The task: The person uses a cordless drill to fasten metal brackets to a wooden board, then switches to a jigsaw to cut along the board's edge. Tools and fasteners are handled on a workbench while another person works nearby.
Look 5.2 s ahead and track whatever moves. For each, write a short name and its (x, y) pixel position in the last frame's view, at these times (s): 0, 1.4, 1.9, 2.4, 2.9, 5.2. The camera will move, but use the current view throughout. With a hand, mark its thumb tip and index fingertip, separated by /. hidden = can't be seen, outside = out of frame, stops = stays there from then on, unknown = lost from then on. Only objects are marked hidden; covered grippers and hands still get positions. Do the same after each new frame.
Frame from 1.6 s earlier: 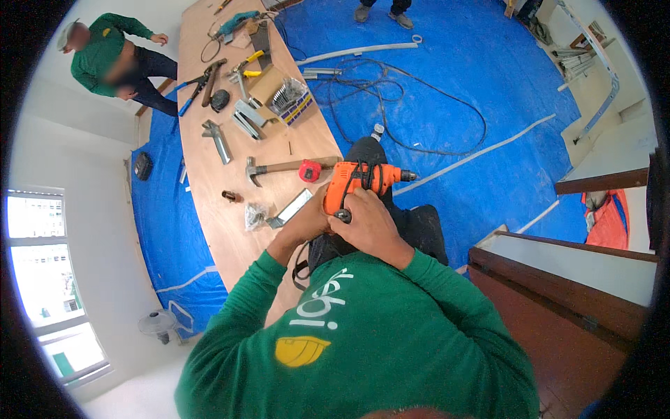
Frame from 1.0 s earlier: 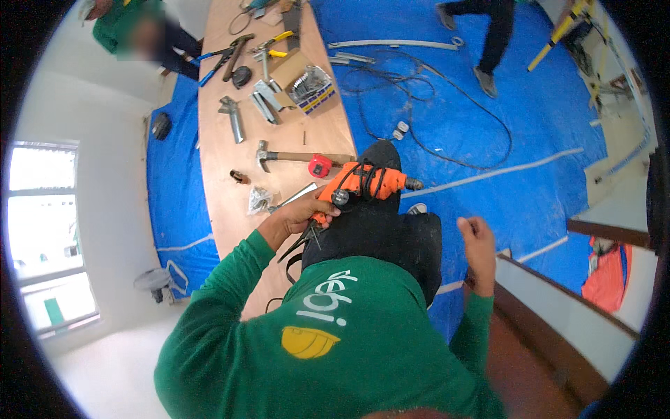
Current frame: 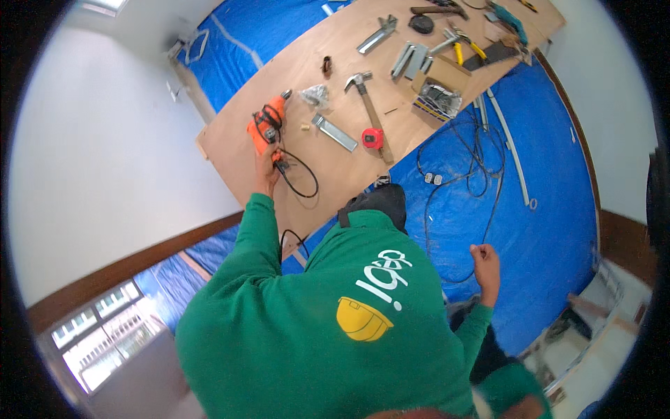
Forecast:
teal corded drill: (507, 18) (512, 16) (511, 12) (601, 33) (549, 110) (597, 205)
left hand: (278, 144)/(272, 140) (365, 201)/(357, 194) (388, 175)/(370, 172) (514, 88)/(501, 85) (509, 62)/(552, 87) (585, 195)/(577, 199)
right hand: (473, 247)/(476, 255) (518, 35)/(528, 43) (511, 23)/(512, 26) (598, 72)/(604, 70) (557, 186)/(558, 154) unknown

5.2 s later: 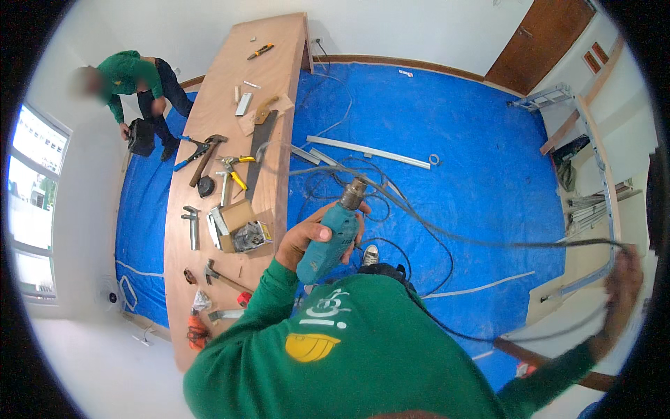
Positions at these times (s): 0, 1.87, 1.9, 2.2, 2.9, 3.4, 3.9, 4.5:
teal corded drill: (331, 239) (225, 215) (239, 210) (325, 135) (342, 23) (358, 40) (368, 26) (363, 44)
left hand: (326, 235)/(365, 207) (165, 213)/(176, 143) (179, 208)/(189, 137) (298, 126)/(280, 50) (335, 14)/(334, 21) (364, 28)/(354, 41) (361, 17)/(364, 31) (359, 40)/(363, 57)
right hand: (623, 262)/(622, 250) (514, 140)/(517, 143) (515, 135)/(517, 138) (480, 142)/(481, 140) (438, 92)/(440, 98) (391, 44)/(391, 50) (347, 27)/(349, 32) (323, 46)/(326, 53)

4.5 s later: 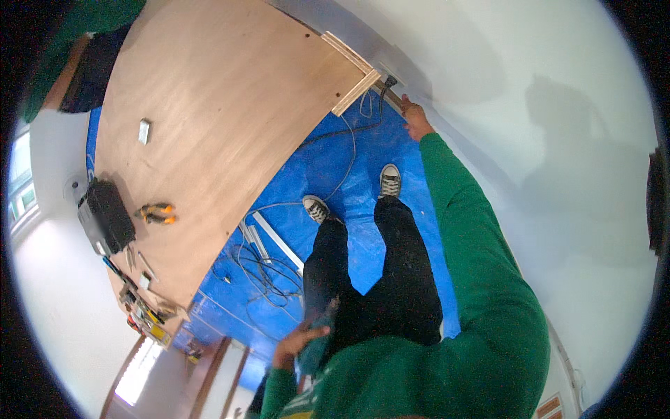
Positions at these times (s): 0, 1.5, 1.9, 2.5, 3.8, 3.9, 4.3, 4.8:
teal corded drill: (316, 340) (297, 329) (300, 332) (293, 308) (317, 225) (320, 212) (325, 210) hidden
white power cord with plug: (379, 86) (379, 87) (379, 148) (417, 131) outside outside outside outside
left hand: (326, 329)/(324, 317) (307, 317)/(311, 325) (306, 317)/(310, 325) (292, 292)/(312, 288) (301, 222)/(285, 204) (293, 225)/(278, 206) (287, 201)/(290, 178) (283, 187)/(292, 163)
right hand: (400, 95)/(397, 106) (383, 73)/(380, 77) (365, 151)/(367, 150) (413, 133)/(418, 130) (316, 4)/(316, 11) (306, 1)/(308, 6) (296, 7)/(299, 10) (284, 9)/(288, 12)

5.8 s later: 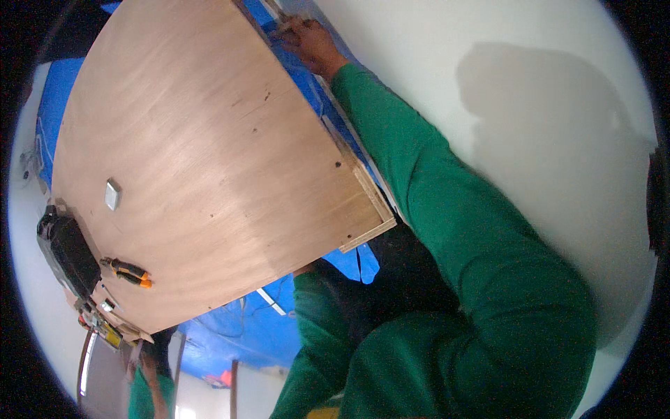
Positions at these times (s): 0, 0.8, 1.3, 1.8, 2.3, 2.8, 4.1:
teal corded drill: hidden (287, 271) (292, 320) (296, 393) outside outside outside
left hand: (253, 238)/(265, 214) (257, 236)/(271, 214) (260, 309)/(288, 304) (274, 417)/(278, 400) outside/(309, 418) outside outside
right hand: (287, 40)/(284, 30) (344, 82)/(336, 92) (341, 315)/(342, 286) (327, 381)/(303, 371) (345, 385)/(324, 398) (324, 418)/(310, 413) outside

